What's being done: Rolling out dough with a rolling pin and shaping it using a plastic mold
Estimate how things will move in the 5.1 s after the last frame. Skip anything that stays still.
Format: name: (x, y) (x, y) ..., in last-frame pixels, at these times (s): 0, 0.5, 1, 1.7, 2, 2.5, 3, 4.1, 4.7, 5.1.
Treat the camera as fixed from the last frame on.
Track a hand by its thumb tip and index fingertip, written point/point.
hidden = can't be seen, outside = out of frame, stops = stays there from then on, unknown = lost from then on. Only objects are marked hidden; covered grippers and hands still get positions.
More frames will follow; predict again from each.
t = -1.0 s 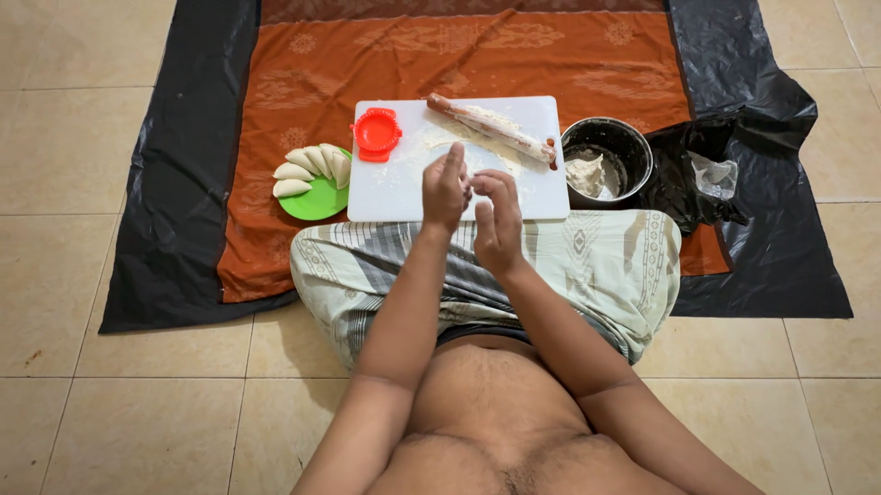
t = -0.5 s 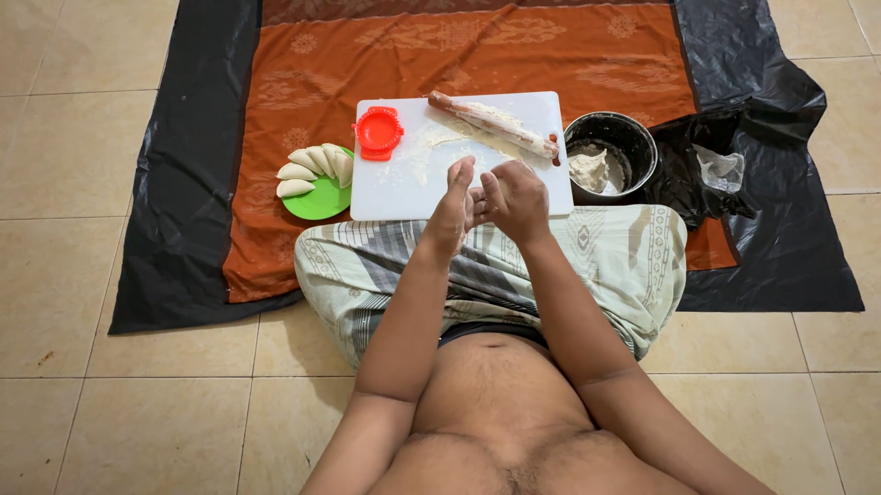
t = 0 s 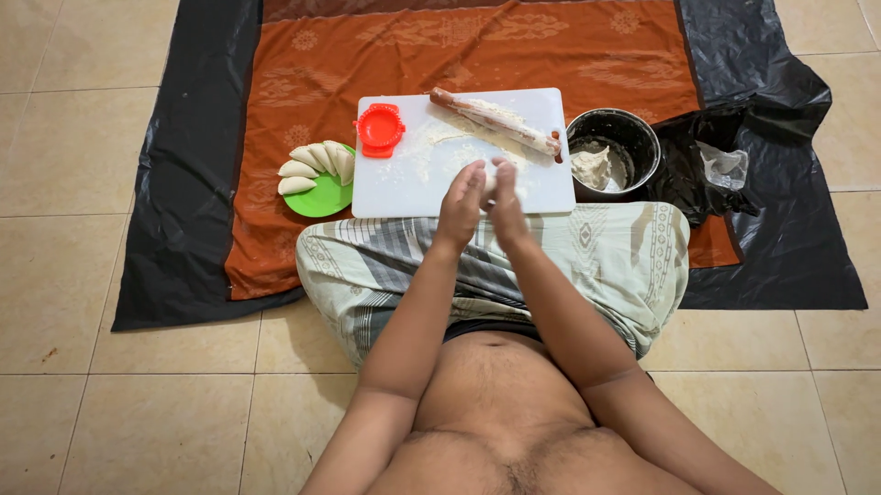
small white dough ball: (489, 180) (457, 182) (457, 183) (458, 185) (483, 181) (524, 175) (451, 185) hidden (502, 188) (503, 189)
left hand: (479, 168)/(483, 163) (434, 152)/(465, 172) (462, 158)/(480, 167) (452, 157)/(467, 185) (453, 147)/(462, 163) (469, 161)/(481, 172) (439, 156)/(457, 167) (458, 159)/(478, 169) (463, 157)/(480, 168) (465, 160)/(481, 173)
right hand: (503, 163)/(487, 160) (473, 192)/(458, 175) (503, 156)/(502, 186) (468, 192)/(457, 170) (490, 176)/(485, 191) (507, 166)/(505, 171) (489, 180)/(466, 179) (489, 167)/(493, 196) (473, 172)/(488, 181) (474, 176)/(491, 179)

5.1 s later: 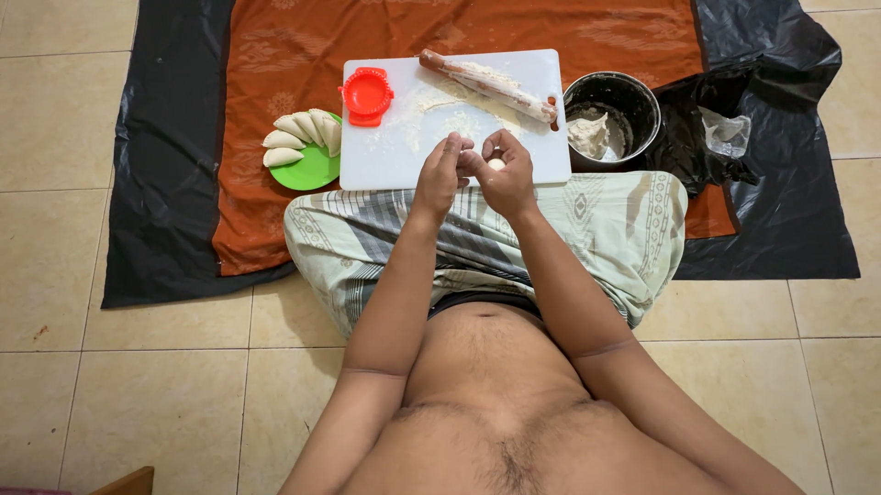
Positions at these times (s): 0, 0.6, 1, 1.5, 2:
small white dough ball: (496, 164) (495, 165) (494, 167) (472, 163) (447, 160)
left hand: (455, 133)/(473, 146) (453, 138)/(470, 149) (448, 140)/(465, 153) (460, 137)/(466, 137) (427, 121)/(454, 146)
right hand: (465, 150)/(483, 153) (460, 154)/(482, 151) (463, 156)/(484, 153) (492, 152)/(481, 121) (465, 177)/(449, 142)

